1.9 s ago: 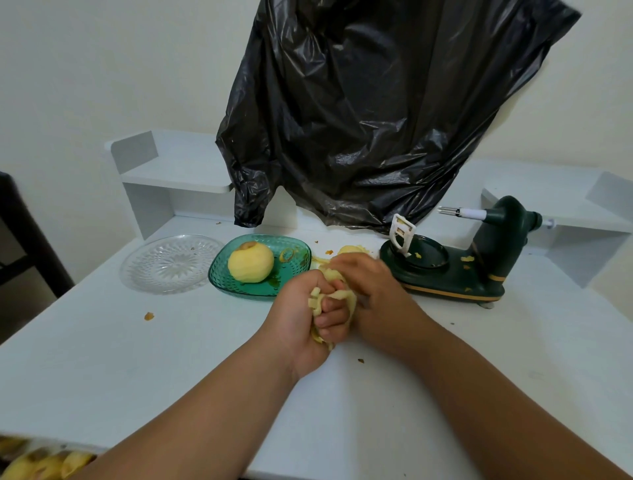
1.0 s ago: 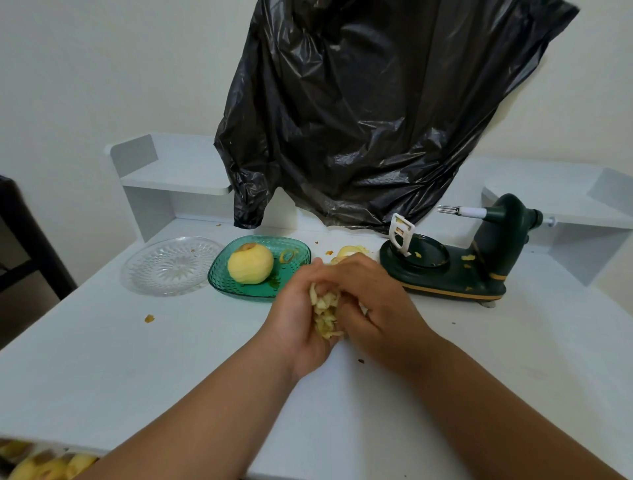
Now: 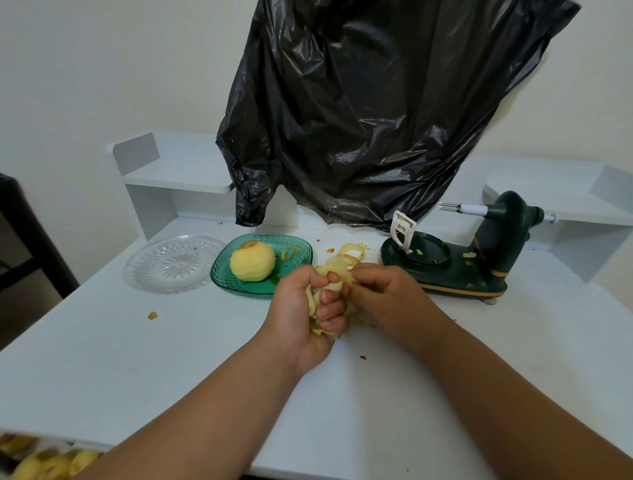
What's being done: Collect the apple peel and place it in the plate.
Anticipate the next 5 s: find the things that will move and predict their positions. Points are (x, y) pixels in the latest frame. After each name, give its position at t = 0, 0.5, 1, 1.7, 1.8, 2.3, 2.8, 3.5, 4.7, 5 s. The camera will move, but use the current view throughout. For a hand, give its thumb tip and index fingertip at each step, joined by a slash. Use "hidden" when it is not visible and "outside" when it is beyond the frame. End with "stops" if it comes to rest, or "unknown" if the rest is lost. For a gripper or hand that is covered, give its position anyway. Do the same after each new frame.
left hand: (329, 286)/(332, 283) (333, 278)/(358, 275) (343, 275)/(347, 273) (334, 279)/(338, 283) (346, 282)/(354, 284) (325, 271)/(348, 268) (336, 269)/(331, 275) (340, 273)/(354, 270) (346, 282)/(344, 282) (341, 277)/(346, 276)
right hand: (343, 290)/(347, 301) (358, 286)/(324, 260) (370, 273)/(347, 262) (364, 266)/(348, 262) (369, 260)/(352, 251) (345, 287)/(321, 275) (372, 266)/(350, 247) (360, 269)/(345, 237) (352, 288)/(337, 283) (359, 271)/(339, 262)

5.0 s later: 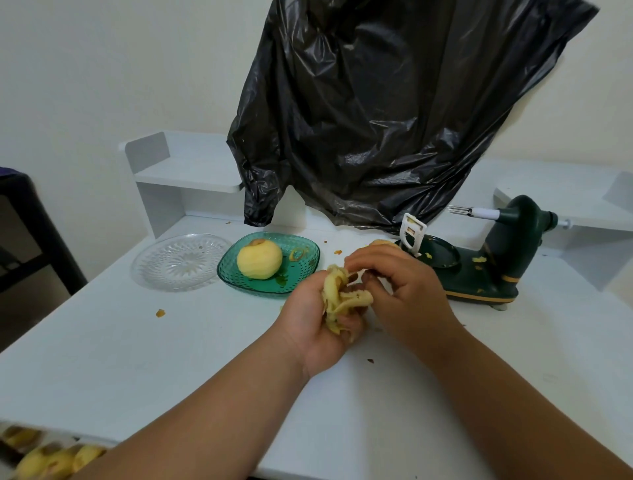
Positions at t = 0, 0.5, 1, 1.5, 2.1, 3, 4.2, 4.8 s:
left hand: (350, 279)/(355, 278) (331, 272)/(363, 267) (349, 279)/(357, 269) (349, 284)/(365, 274) (331, 270)/(367, 270) (368, 256)/(360, 262) (412, 270)/(413, 263) (413, 246)/(395, 273)
right hand: (368, 273)/(348, 264) (355, 276)/(341, 258) (349, 276)/(362, 242) (337, 294)/(323, 280) (342, 281)/(331, 273) (367, 252)/(329, 255) (383, 255)/(366, 252) (393, 252)/(364, 250)

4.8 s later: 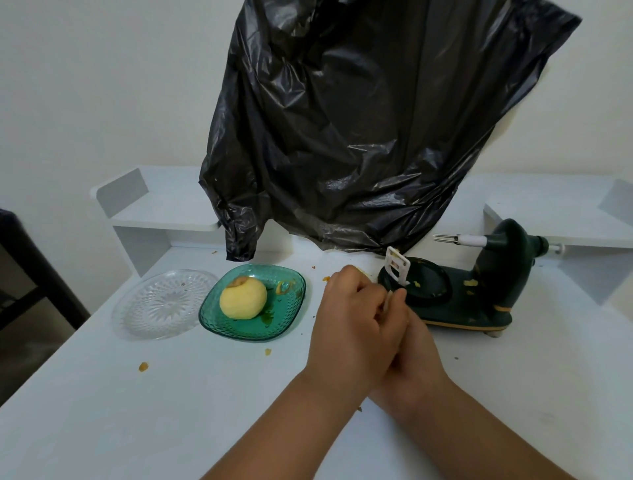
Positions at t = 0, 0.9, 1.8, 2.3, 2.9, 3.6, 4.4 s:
bunch of apple peel: hidden (412, 332) (384, 334) (378, 332) (380, 330) (381, 328) (374, 301)
left hand: (395, 289)/(377, 317) (380, 302)/(408, 238) (393, 266)/(378, 298) (277, 276)/(277, 275) (326, 258)/(334, 252) (356, 285)/(348, 288) (397, 297)/(375, 295)
right hand: (377, 290)/(347, 287) (382, 296)/(362, 289) (392, 293)/(366, 293) (389, 293)/(359, 297) (391, 291)/(361, 295) (394, 291)/(365, 294) (366, 288)/(357, 289)

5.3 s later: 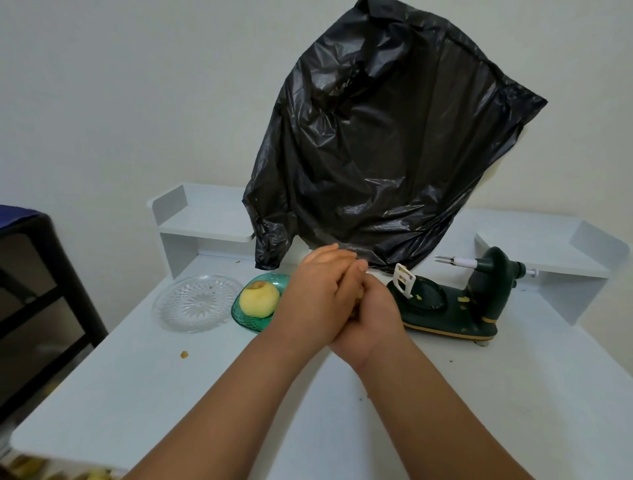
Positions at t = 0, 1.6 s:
left hand: (356, 261)/(361, 259) (174, 264)/(188, 273)
right hand: (343, 260)/(320, 255) (204, 268)/(201, 255)

